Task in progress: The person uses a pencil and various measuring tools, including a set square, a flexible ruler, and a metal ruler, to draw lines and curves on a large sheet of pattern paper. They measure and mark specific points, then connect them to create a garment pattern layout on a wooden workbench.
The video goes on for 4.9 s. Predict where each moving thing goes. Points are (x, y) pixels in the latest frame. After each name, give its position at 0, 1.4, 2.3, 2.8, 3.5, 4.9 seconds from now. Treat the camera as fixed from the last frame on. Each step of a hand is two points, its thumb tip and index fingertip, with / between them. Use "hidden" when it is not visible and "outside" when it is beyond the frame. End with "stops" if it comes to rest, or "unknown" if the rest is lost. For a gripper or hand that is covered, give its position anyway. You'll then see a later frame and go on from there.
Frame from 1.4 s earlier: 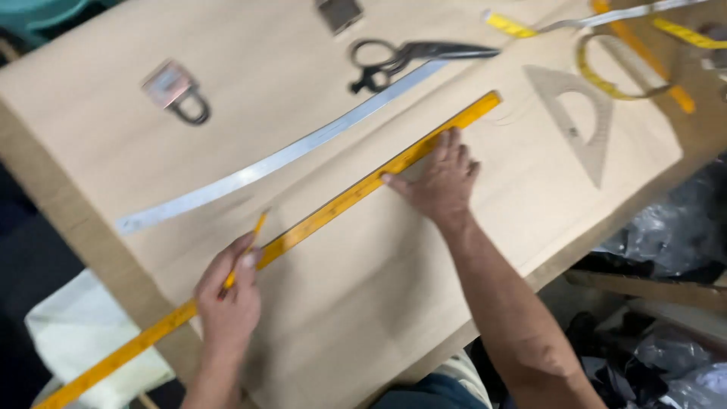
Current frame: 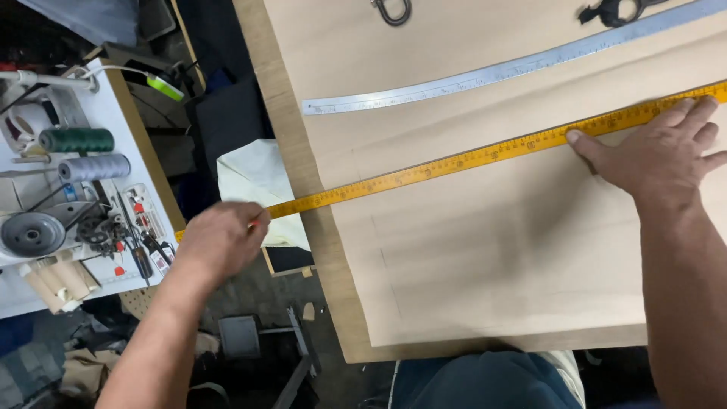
long yellow wooden ruler: (466, 160) (564, 224) (507, 205) (532, 245) (644, 173) (446, 142)
yellow pencil: (253, 225) (501, 255) (497, 257) (516, 269) (555, 211) (287, 212)
left hand: (263, 219)/(261, 232) (505, 259)/(494, 250) (509, 256)/(498, 251) (523, 277)/(517, 258) (533, 232)/(543, 210) (319, 192)/(311, 174)
right hand: (571, 137)/(698, 99) (663, 294)/(701, 258) outside outside outside (502, 136)/(511, 108)

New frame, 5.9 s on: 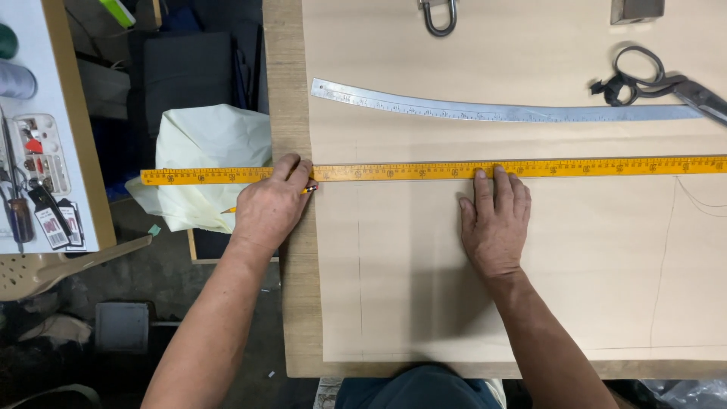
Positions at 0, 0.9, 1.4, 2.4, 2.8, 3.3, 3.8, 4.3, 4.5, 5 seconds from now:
long yellow wooden ruler: (449, 170) (454, 169) (438, 170) (438, 169) (468, 169) (484, 171) (473, 169) (450, 170) (452, 168) (445, 168)
yellow pencil: (267, 200) (268, 201) (269, 200) (506, 153) (396, 163) (299, 202) (311, 192) stops
left hand: (309, 183)/(307, 162) (310, 182)/(306, 163) (311, 184)/(309, 162) (522, 150)/(520, 147) (407, 162)/(413, 155) (299, 200)/(297, 181) (307, 187)/(306, 166) stops

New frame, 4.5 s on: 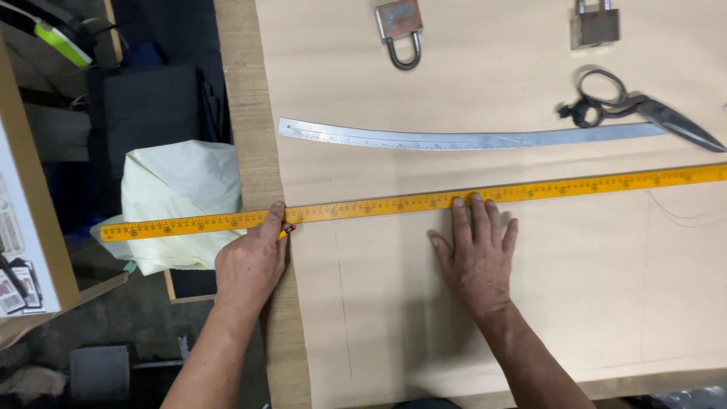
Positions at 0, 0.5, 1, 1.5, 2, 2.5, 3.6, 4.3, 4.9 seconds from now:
long yellow wooden ruler: (429, 201) (422, 201) (419, 201) (416, 201) (421, 201) (440, 197) (456, 273) (434, 287) outside
yellow pencil: (283, 234) (283, 237) (282, 239) (282, 238) (317, 227) (359, 196) (312, 283) (357, 290) (671, 372)
left hand: (280, 228)/(279, 206) (284, 229)/(277, 205) (282, 226)/(277, 205) (283, 227)/(276, 205) (308, 226)/(328, 202) (367, 189)/(372, 194) (339, 331)/(325, 295) (356, 349)/(370, 314) (670, 405)/(681, 384)
right hand: (433, 238)/(457, 200) (433, 235)/(448, 201) (432, 238)/(449, 202) (432, 235)/(449, 201) (429, 236)/(451, 198) (428, 238)/(449, 197) (469, 322)/(488, 281) (495, 322)/(517, 291) outside

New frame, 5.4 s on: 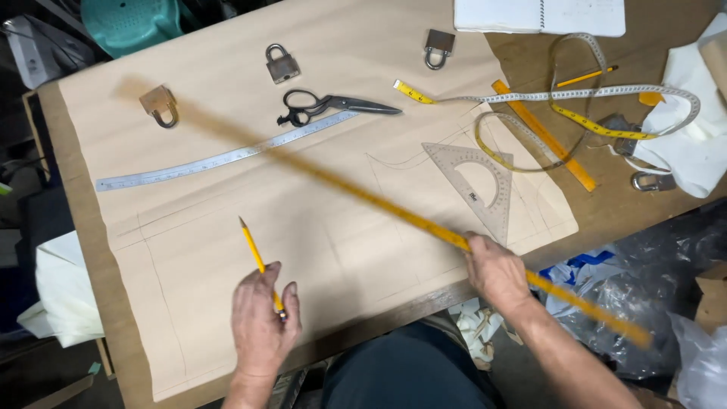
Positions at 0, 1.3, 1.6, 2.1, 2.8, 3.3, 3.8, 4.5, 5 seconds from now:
long yellow wooden ruler: (392, 209) (233, 229) (238, 207) (236, 192) (233, 182) (222, 176) (218, 178) (230, 178) (226, 185)
yellow pencil: (262, 267) (179, 230) (154, 217) (139, 208) (135, 194) (133, 185) (131, 185) (135, 190) (136, 197)
left hand: (292, 289)/(276, 266) (203, 256)/(193, 236) (170, 247)/(170, 228) (157, 237)/(152, 219) (153, 224)/(149, 206) (143, 215)/(144, 197) (147, 211)/(144, 198) (154, 222)/(149, 202) (155, 225)/(151, 208)
right hand: (469, 249)/(468, 239) (289, 219)/(291, 192) (374, 176)/(408, 156) (375, 144)/(395, 126) (376, 132)/(396, 112) (356, 128)/(396, 108) (353, 129)/(395, 109) (378, 129)/(385, 114) (351, 141)/(300, 141)

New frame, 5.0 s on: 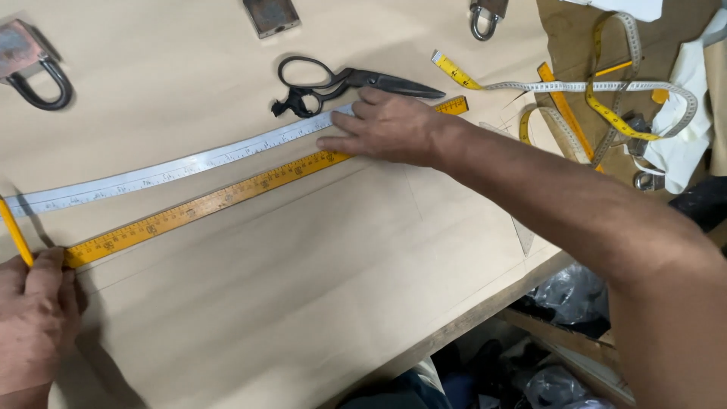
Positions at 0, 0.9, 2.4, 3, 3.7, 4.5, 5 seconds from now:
long yellow wooden ruler: (199, 208) (162, 226) (149, 230) (134, 237) (166, 224) (316, 343) (343, 346)
yellow pencil: (16, 233) hidden (365, 205) (334, 182) (100, 269) (248, 333) (240, 317)
left hand: (68, 273)/(53, 246) (73, 252)/(78, 266) (373, 216)/(374, 198) (336, 201)/(343, 192) (141, 289)/(119, 264) (262, 371)/(262, 343) (255, 365)/(259, 332)
right hand: (392, 144)/(320, 142) (382, 125)/(305, 160) (342, 142)/(304, 164) (342, 127)/(262, 174) (338, 161)/(308, 158) (419, 239)/(443, 197) (459, 264)/(461, 259)

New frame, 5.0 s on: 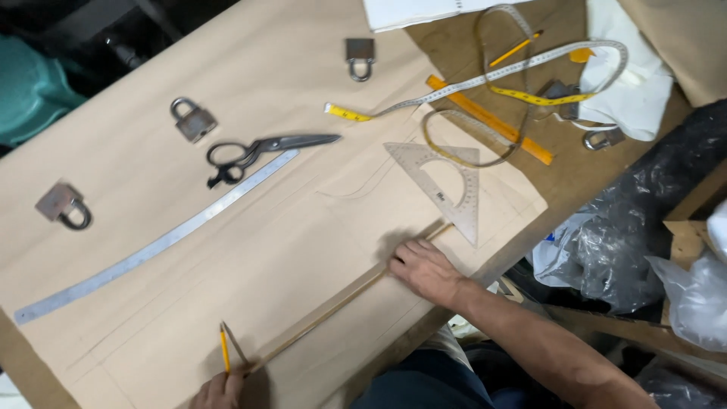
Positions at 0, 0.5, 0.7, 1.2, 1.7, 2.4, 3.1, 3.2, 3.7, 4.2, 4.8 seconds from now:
long yellow wooden ruler: (267, 356) (387, 85) (458, 56) (466, 62) (461, 51) stops
yellow pencil: (225, 350) (290, 281) (321, 301) (319, 296) stops
clear triangular set square: (443, 182) (443, 182) (443, 182) (443, 182) (447, 170) (411, 201) stops
short orange ruler: (490, 119) (490, 119) (490, 119) (490, 119) (490, 119) (490, 119) (450, 66) (457, 61) (466, 71) (485, 92) (399, 243)
yellow and white tape measure: (494, 77) (494, 77) (494, 77) (494, 77) (494, 77) (494, 77) (501, 85) (505, 89) (527, 84) (472, 104) (472, 104)
left hand: (242, 388)/(241, 360) (318, 304)/(308, 282) (344, 321)/(335, 302) (351, 317)/(337, 299) (349, 307)/(337, 295) (348, 307)/(336, 293) (346, 307)/(334, 293) (346, 308)/(334, 294) (343, 301)/(333, 291) (342, 304)/(331, 292) (343, 313)/(332, 301)
right hand: (393, 270)/(396, 266) (518, 218)/(524, 224) (547, 192)/(550, 196) (546, 199)/(570, 191) (444, 228)/(445, 195) (467, 107)/(472, 114) (444, 81)/(452, 81) (447, 86)/(465, 72) (466, 95)/(480, 79) (471, 79)/(473, 76) (363, 229)/(362, 222)

